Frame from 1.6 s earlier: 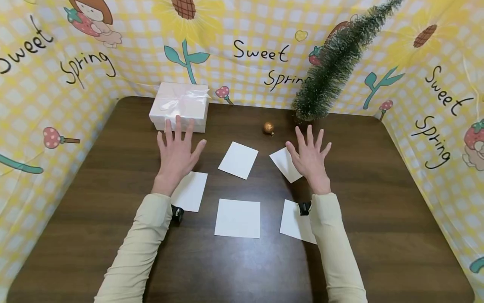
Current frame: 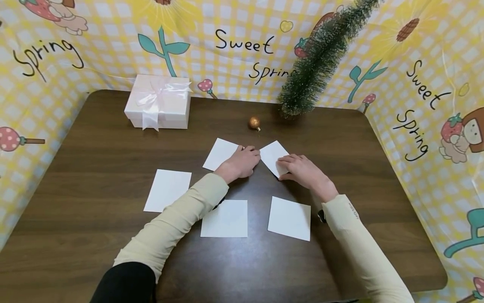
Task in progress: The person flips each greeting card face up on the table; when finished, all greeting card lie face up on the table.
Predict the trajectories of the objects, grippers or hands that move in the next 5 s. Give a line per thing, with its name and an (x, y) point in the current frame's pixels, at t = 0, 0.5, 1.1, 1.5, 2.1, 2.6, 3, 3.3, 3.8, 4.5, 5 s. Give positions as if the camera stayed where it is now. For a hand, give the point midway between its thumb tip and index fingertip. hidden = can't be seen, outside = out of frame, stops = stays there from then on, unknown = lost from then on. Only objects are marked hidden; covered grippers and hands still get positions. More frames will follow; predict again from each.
pale pink greeting card: (275, 158) (277, 152) (280, 149) (279, 152) (279, 146) (282, 142) (284, 140) (281, 144) (274, 155) stops
left hand: (247, 164) (256, 159) (255, 155) (256, 154) (258, 148) (259, 141) (259, 147) (256, 149) (250, 159) (250, 160) (267, 178)
right hand: (271, 171) (272, 159) (279, 142) (280, 147) (285, 148) (286, 146) (287, 143) (285, 152) (280, 162) (279, 163) (279, 169)

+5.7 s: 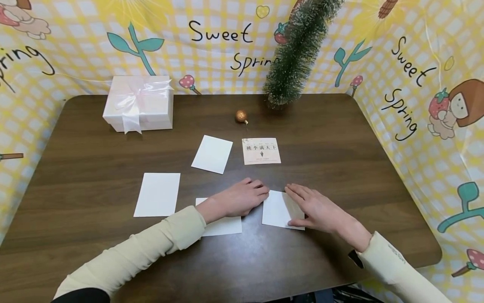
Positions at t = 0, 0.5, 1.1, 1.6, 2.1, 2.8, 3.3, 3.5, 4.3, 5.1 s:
dark purple greeting card: (283, 210) (283, 209) (284, 206) (281, 194) (277, 182) (270, 173) (266, 179) (267, 182) (266, 184) (256, 191)
left hand: (253, 198) (252, 199) (253, 198) (256, 195) (250, 190) (246, 176) (243, 179) (244, 181) (240, 185) (228, 169)
right hand: (278, 205) (282, 212) (285, 214) (288, 193) (282, 175) (273, 184) (275, 188) (275, 190) (274, 192) (260, 175)

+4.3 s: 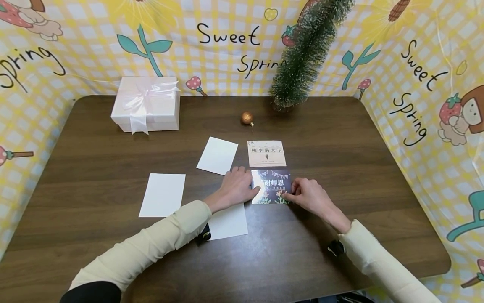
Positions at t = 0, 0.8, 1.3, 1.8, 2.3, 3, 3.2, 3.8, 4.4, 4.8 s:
dark purple greeting card: (271, 187) (258, 195) stops
dark purple greeting card: (217, 156) (217, 156) (217, 158) (217, 157) (217, 157) (218, 148) (218, 148) (218, 143) (217, 146) (217, 137)
left hand: (245, 187) (233, 171) (199, 147) (201, 147) (201, 148) (202, 154) (204, 156) (200, 148) (199, 146) (194, 142)
right hand: (279, 195) (266, 178) (223, 164) (211, 167) (213, 172) (220, 155) (221, 152) (217, 144) (221, 145) (224, 140)

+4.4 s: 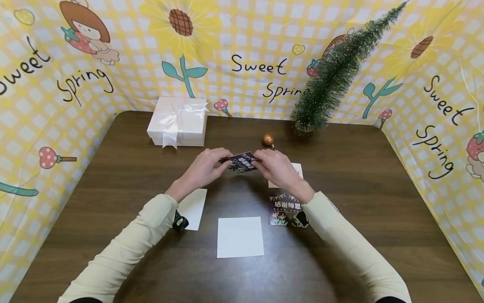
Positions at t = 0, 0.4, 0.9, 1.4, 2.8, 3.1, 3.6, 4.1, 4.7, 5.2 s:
dark purple greeting card: (242, 162) (243, 154) (244, 154) (239, 154) (240, 173) stops
white calligraphy greeting card: (240, 237) (240, 237) (240, 237) (240, 237) (240, 237) (240, 237) (239, 236) (239, 234) (238, 220) (238, 202)
left hand: (226, 161) (222, 157) (220, 153) (216, 160) (219, 178) (219, 198) (212, 223) (211, 225) (212, 224) (216, 210)
right hand: (245, 162) (248, 157) (250, 155) (247, 164) (244, 179) (239, 201) (241, 240) (243, 242) (248, 221) (246, 196)

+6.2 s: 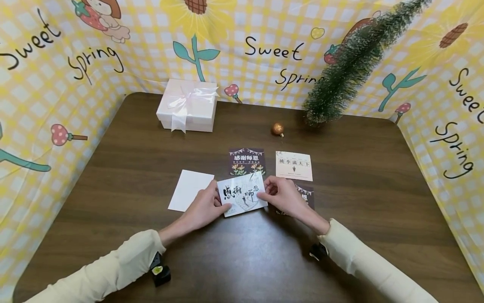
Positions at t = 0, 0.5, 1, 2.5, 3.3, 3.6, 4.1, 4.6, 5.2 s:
white calligraphy greeting card: (242, 194) (244, 197) (243, 198) (233, 201) stops
pale pink greeting card: (189, 189) (189, 189) (189, 189) (180, 192) (178, 178) (182, 173) (188, 171) (194, 170) (193, 166)
left hand: (219, 199) (221, 202) (217, 201) (170, 178) (176, 183) (178, 180) (186, 173) (183, 171) (180, 170)
right hand: (253, 193) (253, 197) (253, 195) (187, 205) (196, 181) (198, 172) (209, 173) (209, 170) (212, 165)

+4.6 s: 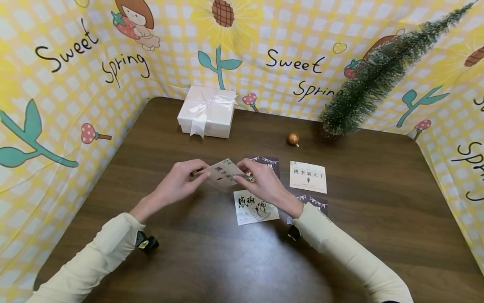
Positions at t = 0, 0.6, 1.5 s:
pale pink greeting card: (223, 173) (223, 169) (209, 170)
left hand: (203, 174) (200, 173) (186, 171)

